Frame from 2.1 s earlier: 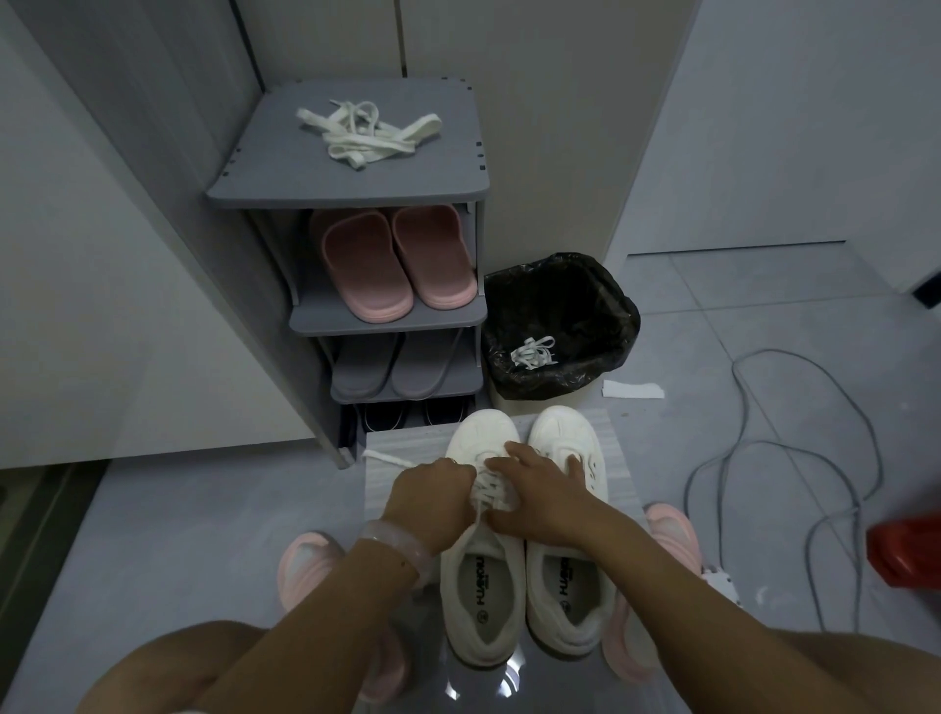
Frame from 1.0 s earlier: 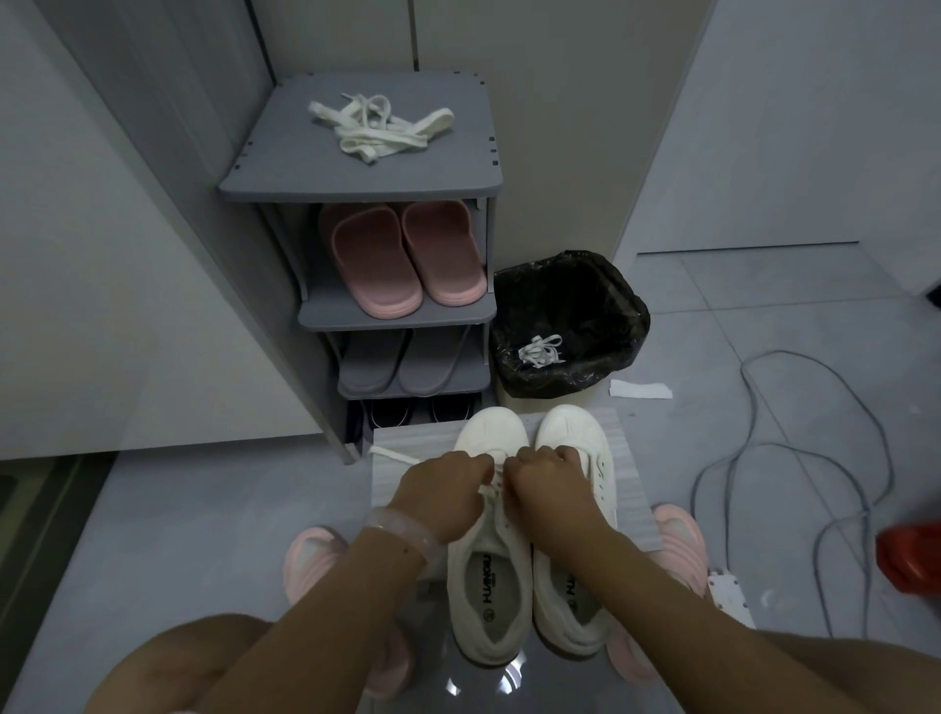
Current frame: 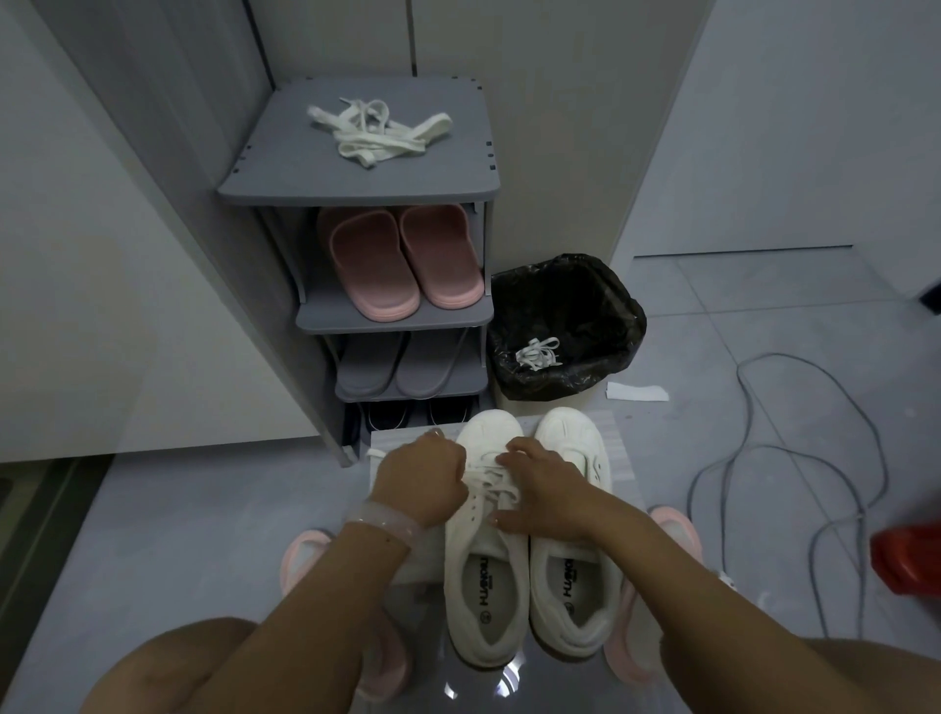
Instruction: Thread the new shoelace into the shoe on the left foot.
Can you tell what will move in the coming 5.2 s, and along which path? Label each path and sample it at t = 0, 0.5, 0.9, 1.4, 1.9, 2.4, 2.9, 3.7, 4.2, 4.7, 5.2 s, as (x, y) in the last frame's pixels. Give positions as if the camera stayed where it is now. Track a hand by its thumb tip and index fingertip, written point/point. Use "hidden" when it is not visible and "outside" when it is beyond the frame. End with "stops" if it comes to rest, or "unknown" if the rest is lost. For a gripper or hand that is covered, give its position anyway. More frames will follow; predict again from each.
white shoelace: (484, 478) (496, 456) (507, 470) (462, 422) (489, 447) (505, 447) (492, 469) (504, 460) (503, 459) (521, 471) (502, 473)
left hand: (460, 472)/(457, 472) (507, 429)/(508, 417) (440, 496)/(440, 487) (437, 387)/(455, 397) (468, 397)/(486, 405) (500, 493)/(491, 504) (459, 486)/(465, 488) (461, 496)/(455, 498) (477, 506)/(456, 477) (475, 513)/(458, 497) (474, 503)/(459, 505)
right hand: (488, 517)/(491, 451) (481, 460)/(475, 464) (586, 370)/(590, 361) (460, 474)/(444, 453) (506, 391)/(480, 404) (553, 359)/(523, 356) (503, 467)/(524, 495) (481, 495)/(471, 489) (484, 487)/(478, 498) (614, 415)/(617, 390) (561, 433)/(543, 421)

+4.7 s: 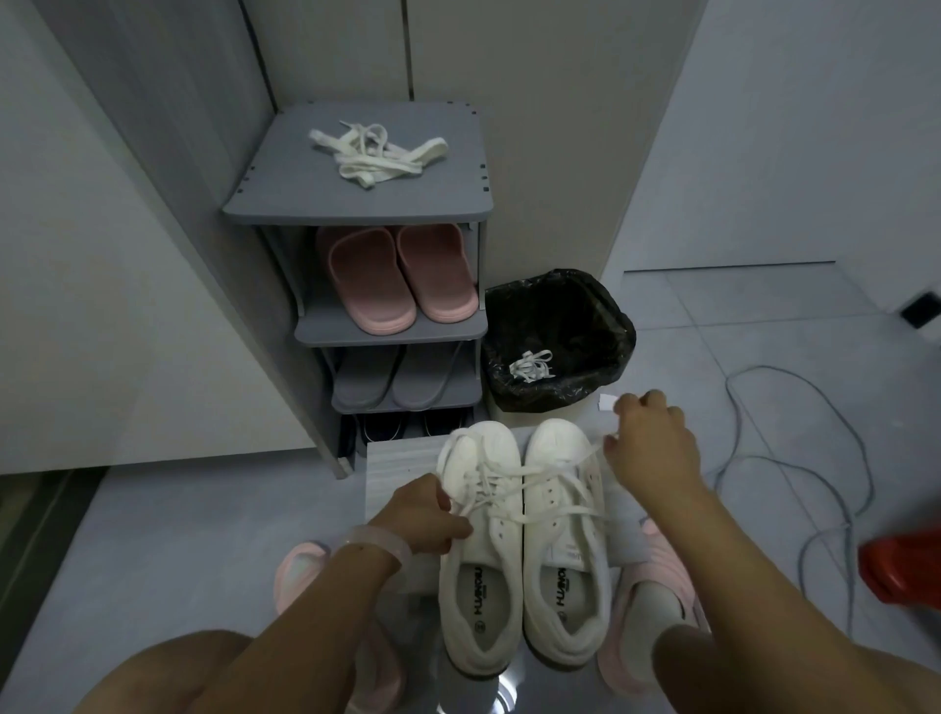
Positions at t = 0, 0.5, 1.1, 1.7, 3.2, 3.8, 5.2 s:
white shoelace: (515, 481) (496, 483) (488, 486) (503, 488) (514, 465) (480, 477) (486, 476)
left hand: (470, 522)/(453, 507) (469, 512)/(454, 515) (474, 512)/(456, 516) (488, 500)/(496, 474) (509, 433)/(521, 434) (432, 405)/(435, 402) (496, 517)/(493, 522)
right hand: (604, 426)/(607, 401) (553, 443)/(536, 432) (516, 480)/(507, 470) (541, 438)/(534, 417) (530, 391)/(501, 381) (599, 360)/(562, 361) (507, 504)/(503, 502)

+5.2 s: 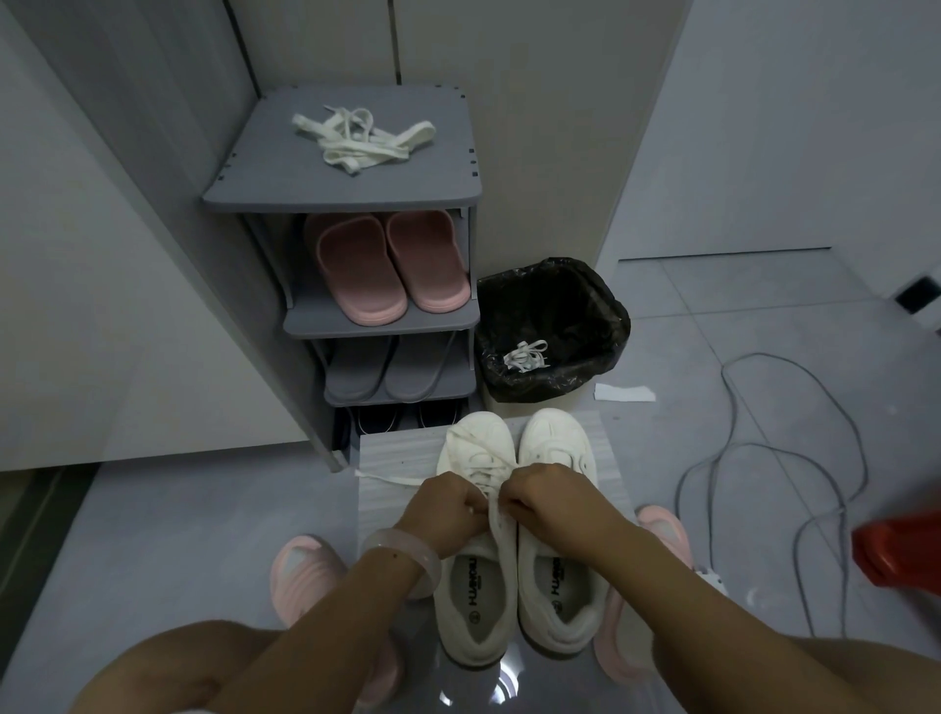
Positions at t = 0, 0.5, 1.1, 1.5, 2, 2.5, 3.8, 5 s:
white shoelace: (479, 467) (467, 466) (453, 479) (484, 483) (484, 485) (482, 485) (472, 477) (473, 458)
left hand: (490, 508)/(487, 513) (438, 410)/(445, 414) (337, 326)/(343, 344) (481, 500)/(469, 488) (472, 491)/(466, 496) (474, 494)/(467, 497) (424, 426)/(439, 404) (417, 371)/(457, 415)
right hand: (500, 495)/(497, 493) (483, 521)/(479, 487) (486, 521)/(496, 427) (491, 472)/(502, 462) (488, 478)/(498, 487) (480, 524)/(477, 451) (559, 375)/(550, 376) (504, 441)/(489, 427)

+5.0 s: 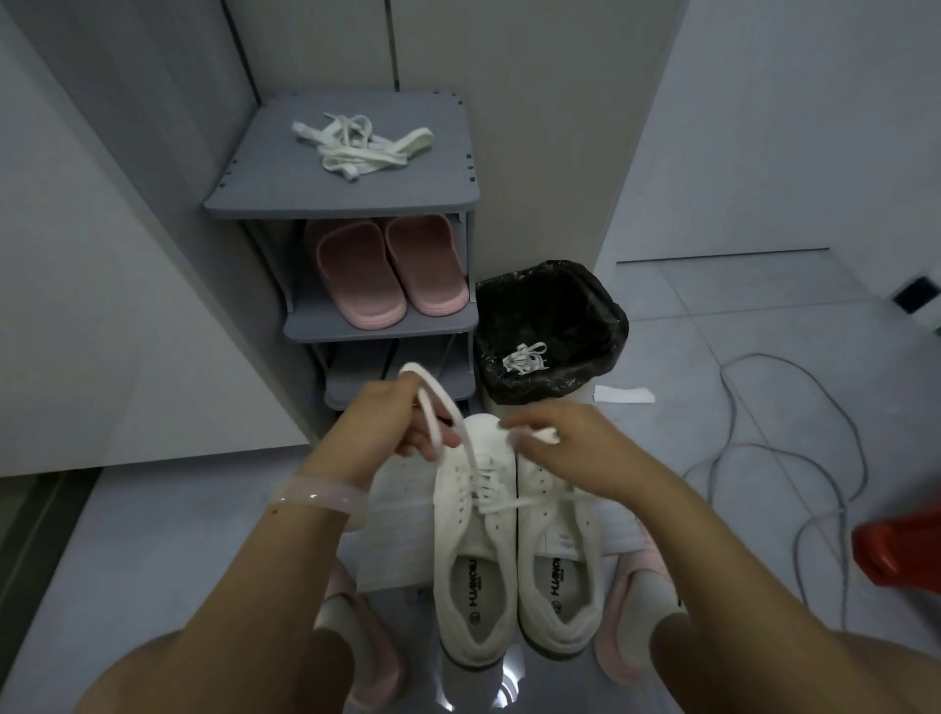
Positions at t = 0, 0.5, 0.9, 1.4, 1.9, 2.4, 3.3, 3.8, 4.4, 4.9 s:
white shoelace: (472, 459) (498, 447) (512, 453) (478, 471) (474, 467) (475, 469) (497, 488) stops
left hand: (416, 373)/(456, 417) (479, 426)/(486, 421) (515, 480)/(510, 491) (440, 493)/(444, 489) (450, 507)/(456, 503) (459, 507)/(451, 493) (455, 515)/(442, 500) (462, 516)/(452, 515) (471, 525)/(446, 500) (473, 488)/(478, 483)
right hand: (502, 442)/(488, 428) (504, 389)/(484, 387) (505, 388)/(490, 388) (500, 461)/(501, 452) (485, 509)/(462, 507) (462, 510)/(458, 511) (567, 438)/(568, 411) (587, 426)/(579, 424) (544, 449)/(539, 442) (521, 460)/(502, 436)

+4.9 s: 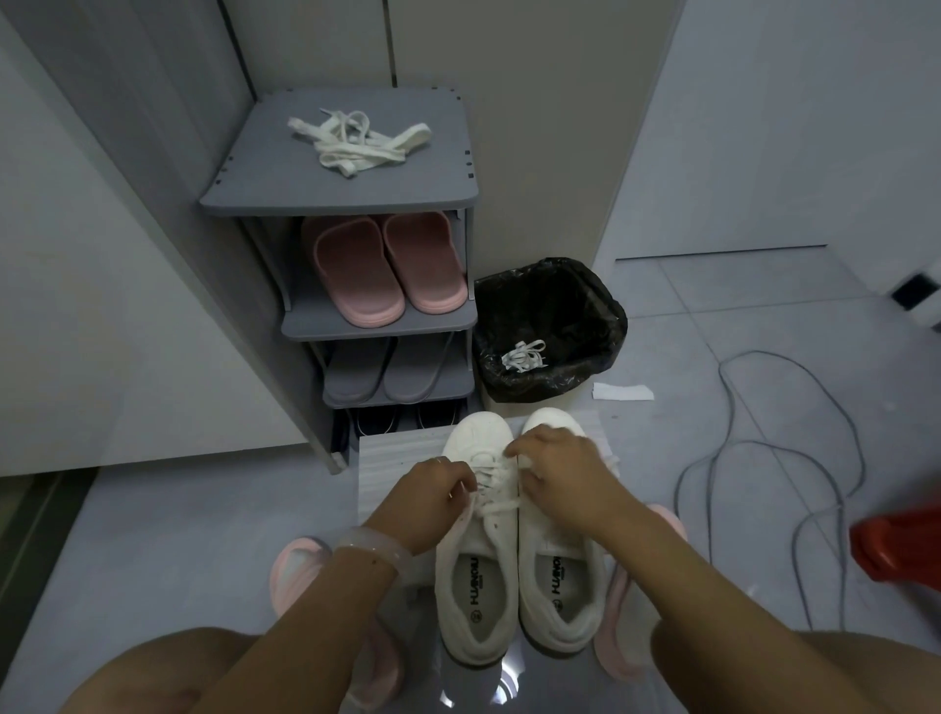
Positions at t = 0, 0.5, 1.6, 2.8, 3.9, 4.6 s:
white shoelace: (491, 481) (500, 471) (488, 483) (492, 486) (496, 470) (502, 436)
left hand: (472, 487)/(477, 481) (463, 476)/(465, 467) (480, 507)/(464, 490) (472, 502)/(481, 477) (475, 457)/(499, 463) (484, 440)/(485, 465)
right hand: (521, 458)/(501, 434) (487, 502)/(484, 480) (509, 478)/(508, 482) (492, 517)/(498, 474) (521, 431)/(515, 450) (612, 337)/(586, 335)

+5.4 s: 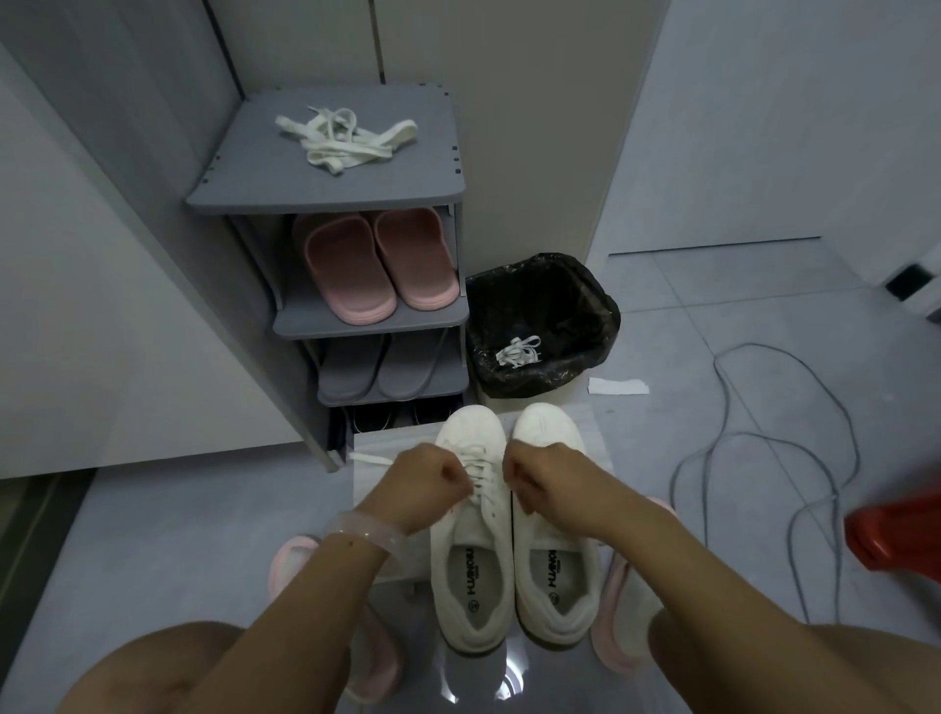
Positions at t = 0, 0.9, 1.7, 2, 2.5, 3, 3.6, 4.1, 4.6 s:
white shoelace: (479, 474) (471, 465) (456, 497) (470, 487) (475, 483) (476, 484) (460, 489) (472, 486) (473, 484)
left hand: (463, 482)/(467, 487) (478, 513)/(488, 516) (404, 451)/(408, 474) (454, 517)/(441, 495) (452, 499)/(441, 520) (467, 496)/(456, 516) (430, 443)/(417, 478) (458, 514)/(447, 521) (476, 515)/(454, 535)
right hand: (519, 473)/(506, 476) (500, 499)/(476, 470) (488, 522)/(478, 490) (493, 496)/(491, 483) (530, 462)/(528, 445) (524, 457)/(515, 432) (477, 530)/(467, 474) (502, 482)/(500, 487) (479, 517)/(487, 453)

